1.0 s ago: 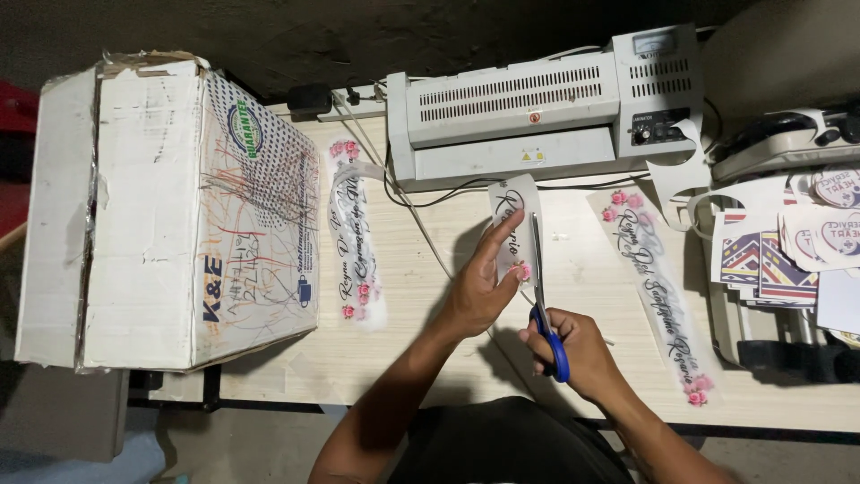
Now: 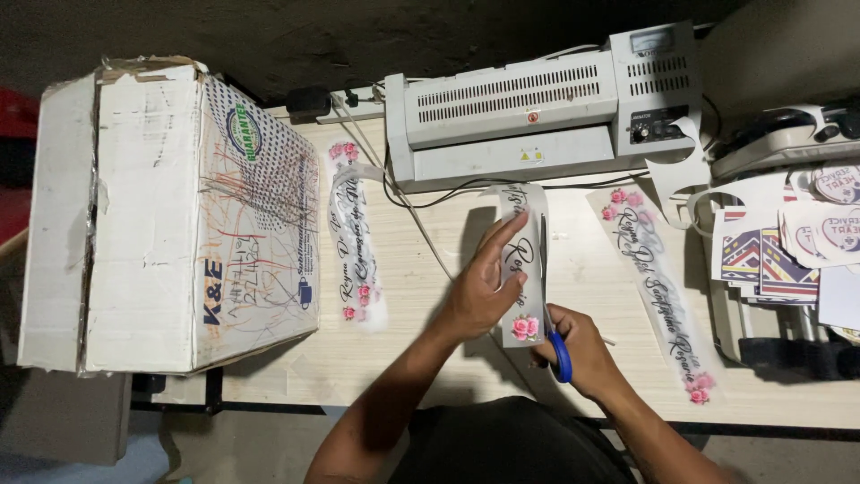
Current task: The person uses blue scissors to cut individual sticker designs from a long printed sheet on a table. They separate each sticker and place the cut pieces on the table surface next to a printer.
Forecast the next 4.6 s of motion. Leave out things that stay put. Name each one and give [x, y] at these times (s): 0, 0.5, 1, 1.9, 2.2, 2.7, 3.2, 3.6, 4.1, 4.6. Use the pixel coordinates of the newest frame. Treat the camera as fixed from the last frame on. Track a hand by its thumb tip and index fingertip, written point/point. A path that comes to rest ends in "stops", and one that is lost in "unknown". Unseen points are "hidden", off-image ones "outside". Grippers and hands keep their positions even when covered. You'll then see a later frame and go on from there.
blue-handled scissors: [548, 320] [548, 316] [551, 315] [557, 326] [558, 311] [547, 316] [552, 314] [558, 306] [557, 313] [562, 305]
long translucent sticker strip with black script and pink roses: [524, 262] [524, 270] [530, 278] [531, 283] [538, 290] [523, 263] [529, 277] [537, 265] stops
left hand: [524, 281]/[525, 215] [525, 286]/[521, 224] [520, 257]/[525, 217] [526, 272]/[528, 211] [533, 287]/[538, 229] [525, 256]/[527, 200] [530, 275]/[532, 219] [539, 285]/[541, 229] [532, 262]/[537, 207] [536, 278]/[543, 219]
right hand: [527, 338]/[521, 329] [527, 339]/[525, 334] [529, 341]/[525, 329] [534, 337]/[526, 327] [535, 331]/[529, 321] [526, 340]/[524, 339] [529, 337]/[527, 331] [533, 330]/[529, 321] [533, 334]/[525, 320] [539, 322]/[530, 308]

